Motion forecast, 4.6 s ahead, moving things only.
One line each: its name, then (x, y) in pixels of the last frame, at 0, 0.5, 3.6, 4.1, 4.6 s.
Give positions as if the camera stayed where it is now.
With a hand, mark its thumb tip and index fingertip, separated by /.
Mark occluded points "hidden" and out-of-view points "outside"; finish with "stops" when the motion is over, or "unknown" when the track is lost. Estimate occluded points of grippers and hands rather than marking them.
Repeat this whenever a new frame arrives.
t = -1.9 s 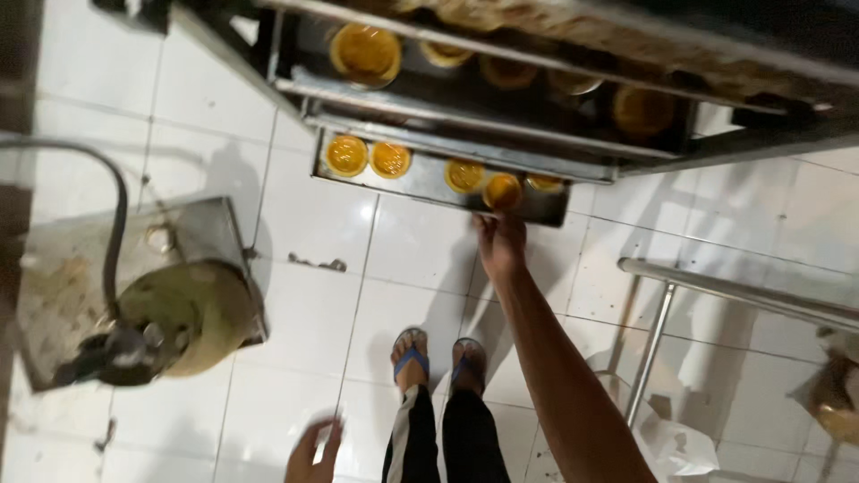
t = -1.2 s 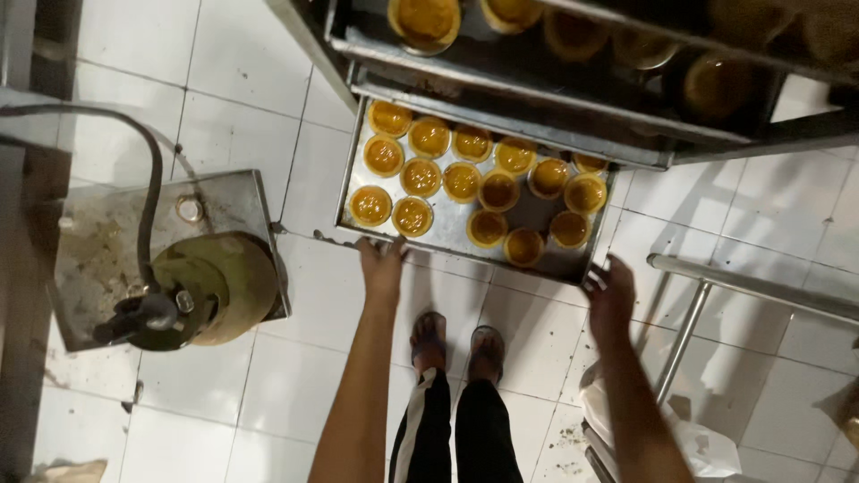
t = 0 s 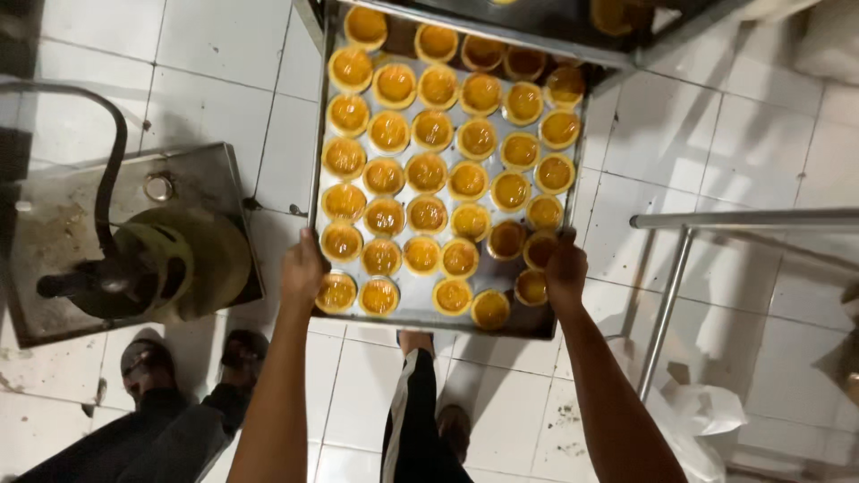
metal baking tray of egg tarts: (443, 174) (448, 287) outside hidden outside
left hand: (302, 226)/(328, 265) (318, 350)/(333, 358) outside outside outside
right hand: (567, 236)/(560, 244) (570, 374)/(573, 371) unknown

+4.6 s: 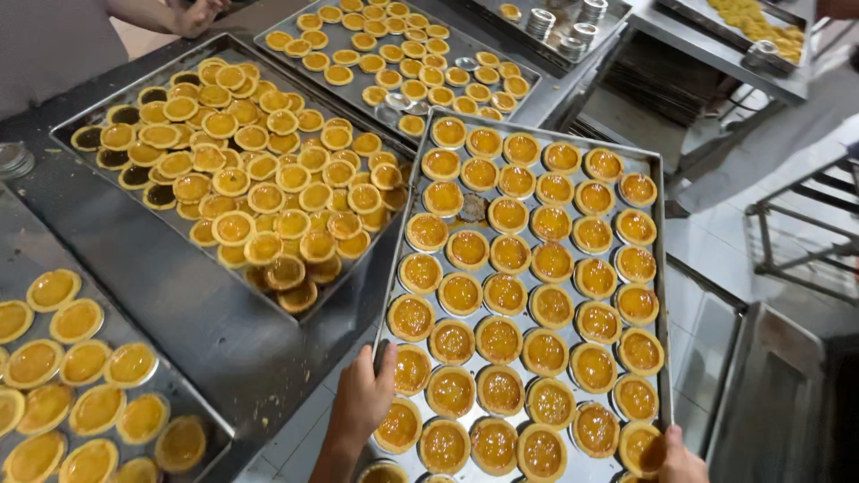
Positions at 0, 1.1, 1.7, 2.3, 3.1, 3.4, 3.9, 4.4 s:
metal baking tray of egg tarts: (523, 309) (413, 68) (401, 78) (403, 82) (409, 77) (406, 80) (408, 69) (408, 69)
small stack of egg tarts: hidden (482, 59) (482, 59) (482, 59) (482, 59) (482, 59) (482, 59) (485, 76)
left hand: (394, 347)/(383, 376) (386, 100)/(392, 127) (387, 122)/(386, 145) (410, 157)/(404, 171) (421, 166)/(427, 173) (420, 168)/(419, 175) (428, 146)/(416, 150) (470, 111)/(459, 104)
right hand: (669, 385)/(642, 414) (499, 45)/(508, 73) (497, 63)/(502, 78) (500, 69)/(500, 75) (497, 59)/(509, 71) (497, 61)/(507, 73) (492, 68)/(481, 53) (487, 92)/(472, 72)

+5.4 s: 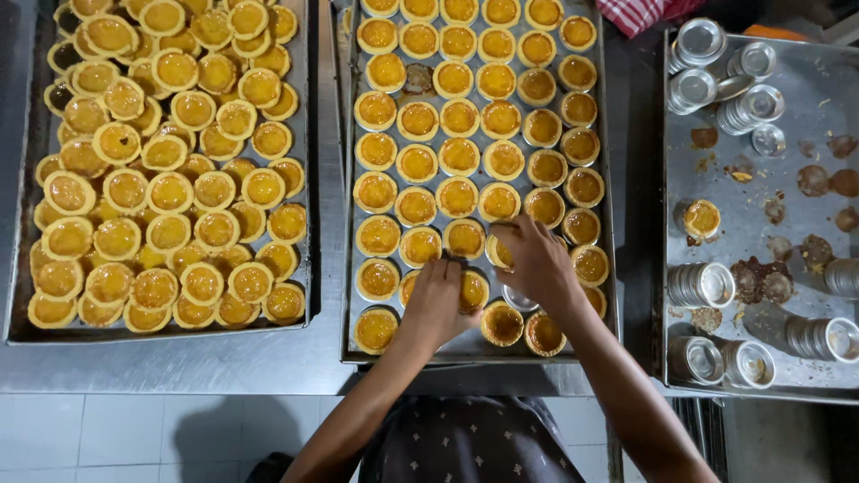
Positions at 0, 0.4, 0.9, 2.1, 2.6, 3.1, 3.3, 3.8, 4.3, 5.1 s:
small stack of egg tarts: (502, 251) (506, 261) (517, 214) (501, 162) (507, 182) (537, 159) (589, 127) (541, 124) stops
small stack of egg tarts: (471, 291) (469, 283) (478, 245) (478, 251) (470, 148) (472, 143) (470, 146) (475, 150) (482, 149) (483, 153)
left hand: (481, 313)/(459, 269) (478, 310)/(463, 258) (484, 270)/(470, 224) (487, 278)/(466, 230) (470, 174)/(448, 128) (479, 164)/(448, 130) (478, 170)/(452, 135) (482, 175)/(456, 138) (482, 172)/(482, 135) (479, 173)/(479, 135)
right hand: (498, 272)/(493, 230) (501, 284)/(496, 243) (505, 245)/(502, 196) (502, 185)/(492, 142) (496, 208)/(502, 163) (514, 186)/(522, 137) (587, 103)/(571, 108) (529, 148)/(531, 106) (523, 143)/(528, 112) (524, 145)/(525, 114)

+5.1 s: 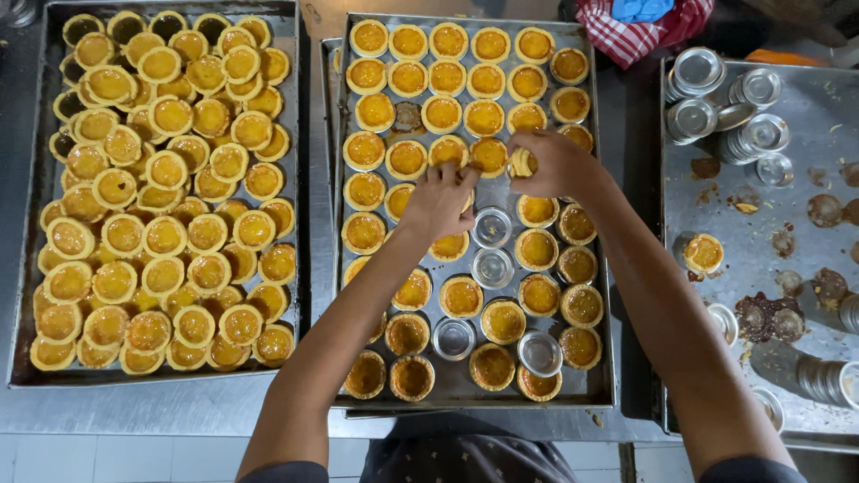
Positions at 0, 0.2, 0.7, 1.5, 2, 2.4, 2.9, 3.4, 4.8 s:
small stack of egg tarts: (523, 162) (525, 160) (526, 160) (528, 161) (533, 161) (534, 163) (516, 186) (503, 204) (501, 223)
small stack of egg tarts: (463, 199) (464, 198) hidden hidden (456, 203) (444, 195) (457, 188) (458, 192) (451, 179)
left hand: (468, 210)/(465, 173) (473, 211)/(467, 172) (468, 196)/(468, 168) (468, 195)/(469, 169) (461, 219)/(474, 178) (459, 210)/(429, 182) (476, 206)/(453, 169) (479, 214)/(452, 180) (480, 181)/(455, 179)
right hand: (510, 184)/(510, 153) (508, 184)/(512, 150) (510, 184)/(515, 148) (516, 185)/(517, 151) (519, 186)/(521, 151) (521, 186)/(524, 151) (512, 203)/(490, 166) (508, 227)/(486, 194) (506, 239)/(479, 207)

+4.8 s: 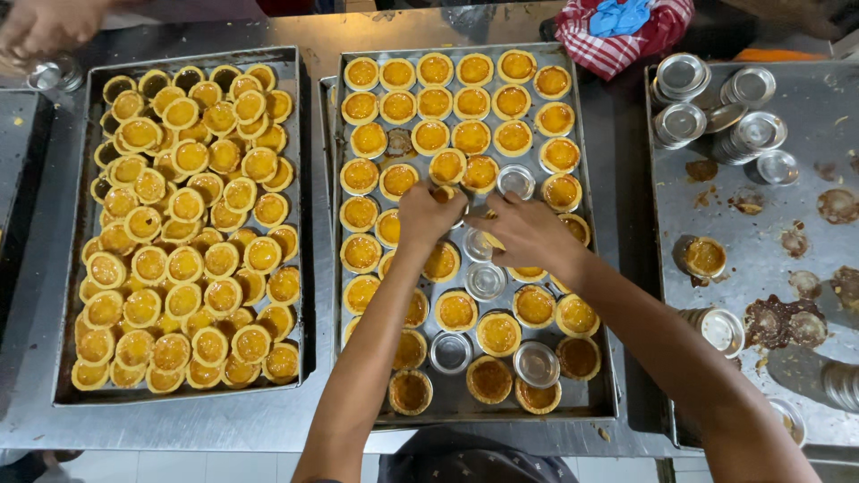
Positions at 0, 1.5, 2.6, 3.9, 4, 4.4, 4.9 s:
small stack of egg tarts: (494, 236) (348, 251) (242, 319) (233, 318) (233, 318) hidden hidden
small stack of egg tarts: (444, 197) (185, 335) (162, 333) (107, 360) (120, 357) (238, 342) (274, 362)
glazed egg tart: (358, 215) (358, 215) (358, 215) (358, 215) (358, 215) (369, 171) (355, 160)
left hand: (470, 197)/(449, 197) (207, 343)/(201, 314) (177, 352)/(168, 307) (117, 382)/(94, 361) (136, 380)/(115, 361) (259, 347)/(240, 323) (302, 344)/(289, 323)
right hand: (498, 251)/(471, 222) (330, 230)/(316, 243) (218, 343)/(219, 289) (195, 264)/(193, 216) (289, 212)/(295, 175) (364, 186)/(361, 150) (345, 186)/(351, 155)

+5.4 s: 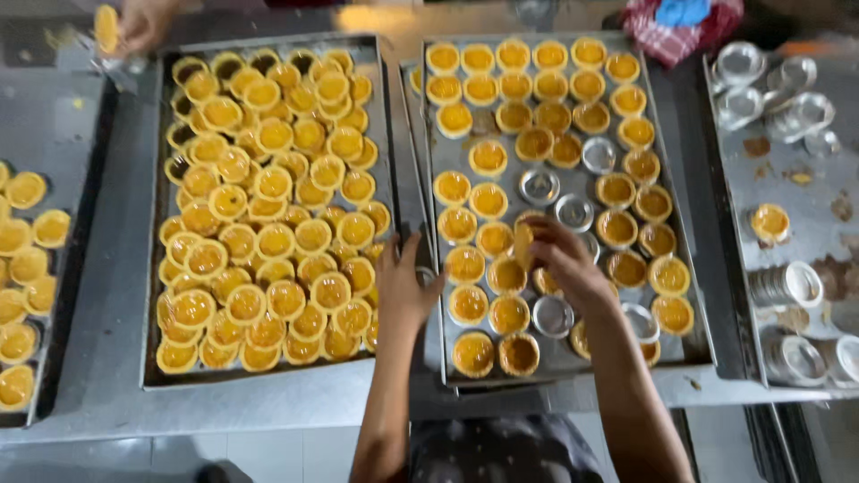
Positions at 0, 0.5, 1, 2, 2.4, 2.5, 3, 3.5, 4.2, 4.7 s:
glazed egg tart: (525, 243) (568, 287) (530, 259) (537, 226) (537, 226) hidden hidden hidden hidden hidden
small round metal tart mold: (424, 279) (426, 289) (426, 277) (395, 235) (504, 222) (538, 224) stops
small stack of egg tarts: hidden (512, 120) (512, 120) (516, 89) (515, 87) (513, 89) (534, 80) (487, 56) (455, 40) (436, 71)
glazed egg tart: hidden (480, 92) (480, 92) (480, 92) (480, 92) (480, 92) (448, 88) (453, 91) (476, 231) (483, 273)
left hand: (446, 279)/(423, 236) (419, 315)/(417, 270) (418, 302)/(420, 253) (402, 252)/(402, 218) (496, 233)/(501, 213) (523, 243)/(517, 208) (449, 107)/(443, 81) (462, 107)/(441, 74) (484, 253)/(466, 214) (494, 299)/(478, 246)
right hand: (530, 254)/(523, 228) (573, 289)/(572, 259) (519, 270)/(517, 231) (498, 109)/(507, 80) (496, 101)/(510, 70) (496, 103)/(507, 72) (524, 78)/(514, 72) (477, 72)/(482, 43) (445, 61)/(455, 35) (434, 95)/(435, 65)

